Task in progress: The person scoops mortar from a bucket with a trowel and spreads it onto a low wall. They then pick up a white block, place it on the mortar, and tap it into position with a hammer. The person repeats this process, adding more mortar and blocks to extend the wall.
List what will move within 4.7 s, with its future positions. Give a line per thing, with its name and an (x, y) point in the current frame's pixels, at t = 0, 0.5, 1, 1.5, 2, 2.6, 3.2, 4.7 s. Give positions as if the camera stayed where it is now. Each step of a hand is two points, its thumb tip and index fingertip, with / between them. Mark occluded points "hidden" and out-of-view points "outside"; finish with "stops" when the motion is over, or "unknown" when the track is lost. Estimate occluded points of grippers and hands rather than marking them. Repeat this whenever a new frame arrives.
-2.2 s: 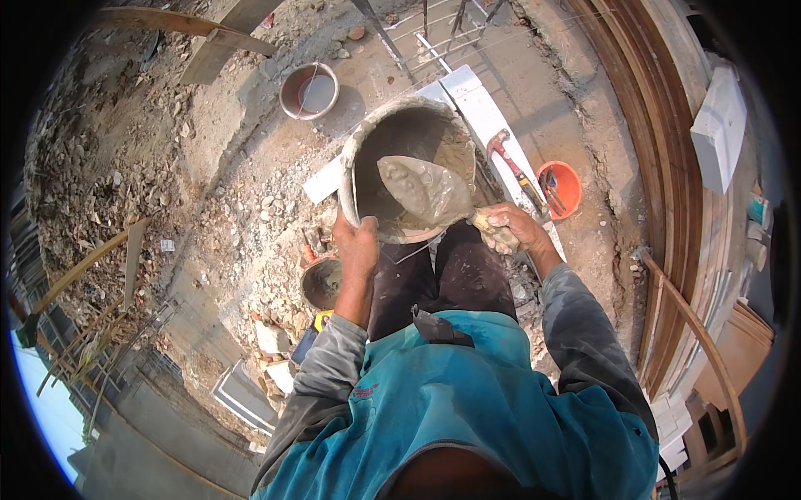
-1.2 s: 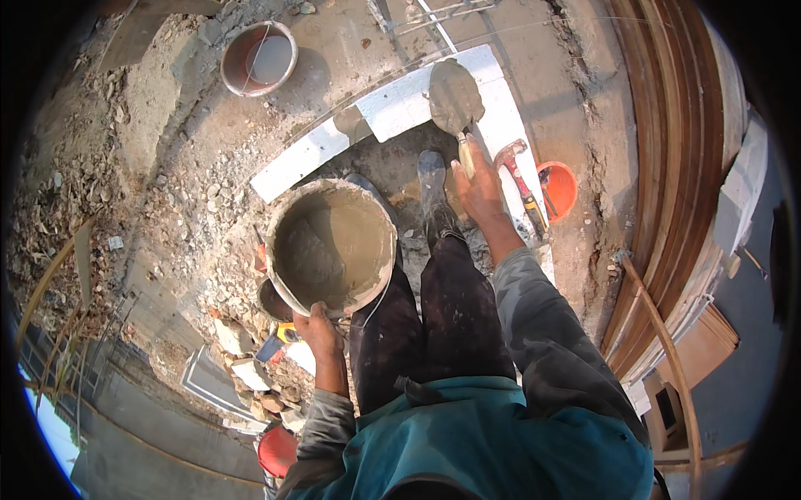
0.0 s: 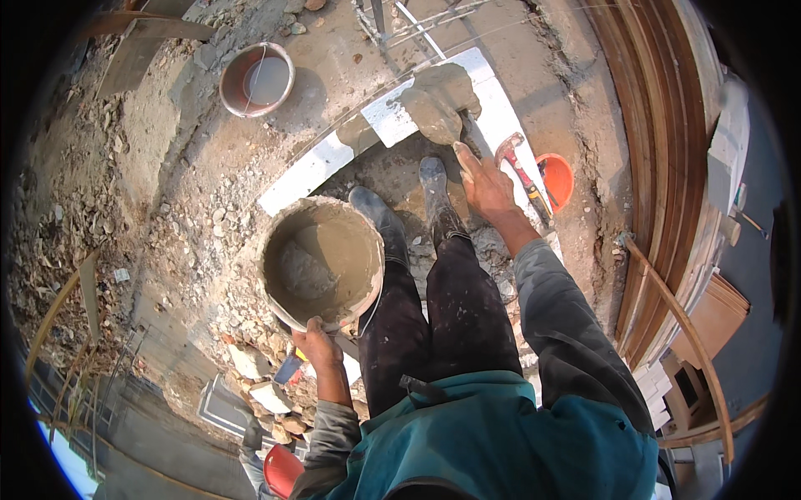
mortar-coated bucket with wire handle: (320, 264) (318, 270) (316, 273) (350, 262) (386, 248) (355, 220) (345, 210) (360, 264)
wooden-handled trowel: (439, 122) (404, 165) (487, 40) (457, 55) (426, 70) (367, 171) (391, 215) (363, 105)
left hand: (316, 319)/(309, 313) (320, 324)/(310, 315) (326, 324)/(318, 317) (366, 314)/(356, 309) (399, 302)/(390, 294) (370, 274)/(358, 266) (364, 275)/(332, 258) (374, 312)/(364, 304)
right hand: (466, 177)/(462, 146) (439, 204)/(437, 174) (551, 84)/(533, 56) (521, 61)/(514, 47) (433, 47)/(440, 40) (412, 136)/(395, 122) (421, 197)/(407, 194) (376, 72)/(375, 71)

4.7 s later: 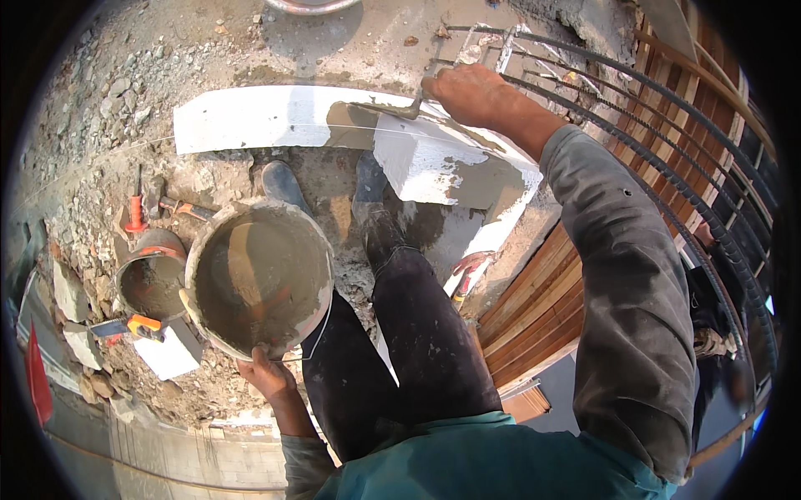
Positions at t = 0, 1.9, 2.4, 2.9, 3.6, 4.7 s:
mortar-coated bucket with wire handle: (259, 278) (269, 273) (266, 276) (253, 291) (172, 329) (215, 376)
wooden-handled trowel: (398, 110) (482, 137) (461, 119) (381, 74) (408, 169) (319, 279)
left hand: (261, 347)/(248, 329) (266, 341)/(256, 326) (265, 345)/(253, 326) (257, 360)/(243, 343) (181, 395)/(165, 372) (234, 422)/(225, 413)
right hand: (450, 99)/(444, 93) (531, 136)/(533, 134) (493, 123)/(491, 123) (464, 118)/(466, 83) (416, 250)/(432, 242) (376, 405)/(370, 381)

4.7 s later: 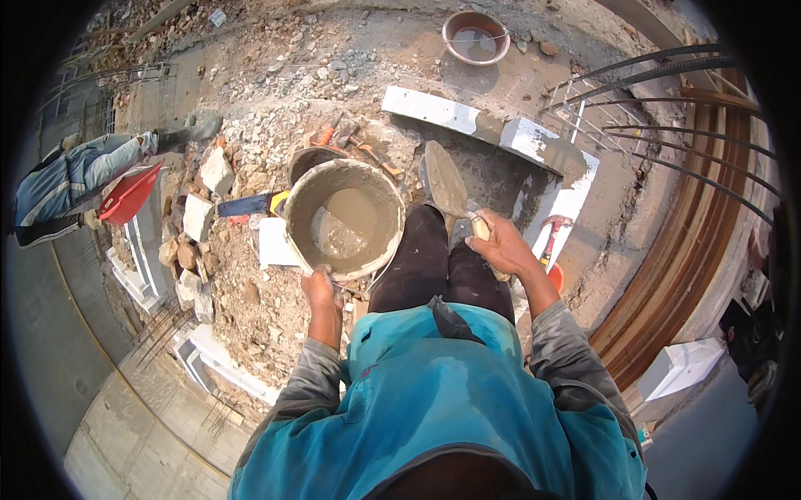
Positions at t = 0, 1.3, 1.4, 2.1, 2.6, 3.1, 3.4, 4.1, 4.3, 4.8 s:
mortar-coated bucket with wire handle: (344, 219) (309, 289) (309, 304) (320, 306) (331, 277) (324, 296) (313, 274) (503, 218) (567, 229) (592, 196)
wooden-handled trowel: (451, 192) (587, 196) stops
left hand: (327, 268)/(323, 261) (327, 313)/(324, 309) (329, 319)/(326, 314) (336, 323)/(340, 317) (342, 295)/(342, 291) (337, 314)/(337, 315) (311, 296)/(308, 293) (438, 206)/(437, 205) (508, 210)/(507, 206) (547, 190)/(543, 186)

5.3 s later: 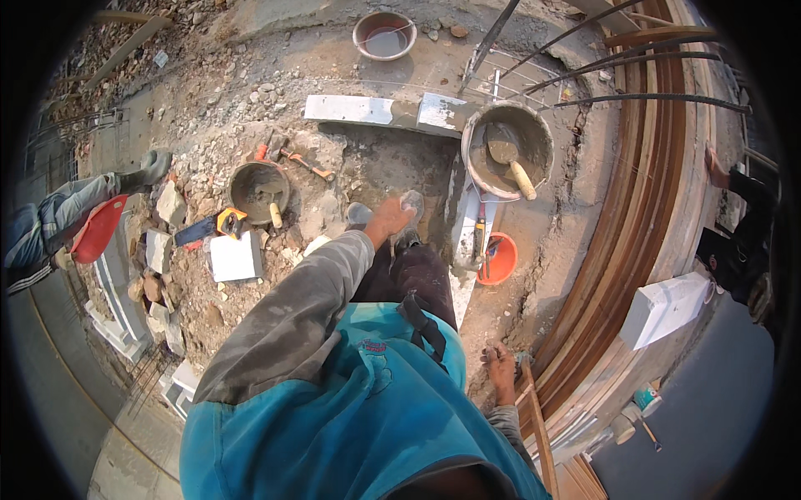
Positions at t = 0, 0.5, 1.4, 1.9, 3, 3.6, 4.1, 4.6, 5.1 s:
left hand: (415, 211)/(405, 195) (277, 287)/(275, 282) (297, 276)/(297, 270) (287, 277)/(289, 270) (278, 276)/(278, 270) (278, 281)/(278, 271) (284, 291)/(286, 286) (210, 244)/(212, 237) (341, 355)/(348, 348)
right hand: (488, 350)/(487, 344) (516, 266)/(512, 265) (514, 264)/(512, 259) (509, 265)/(509, 255) (519, 259)/(518, 248) (509, 260)/(508, 248) (470, 217)/(463, 207) (451, 161)/(445, 150) (325, 62)/(317, 59)

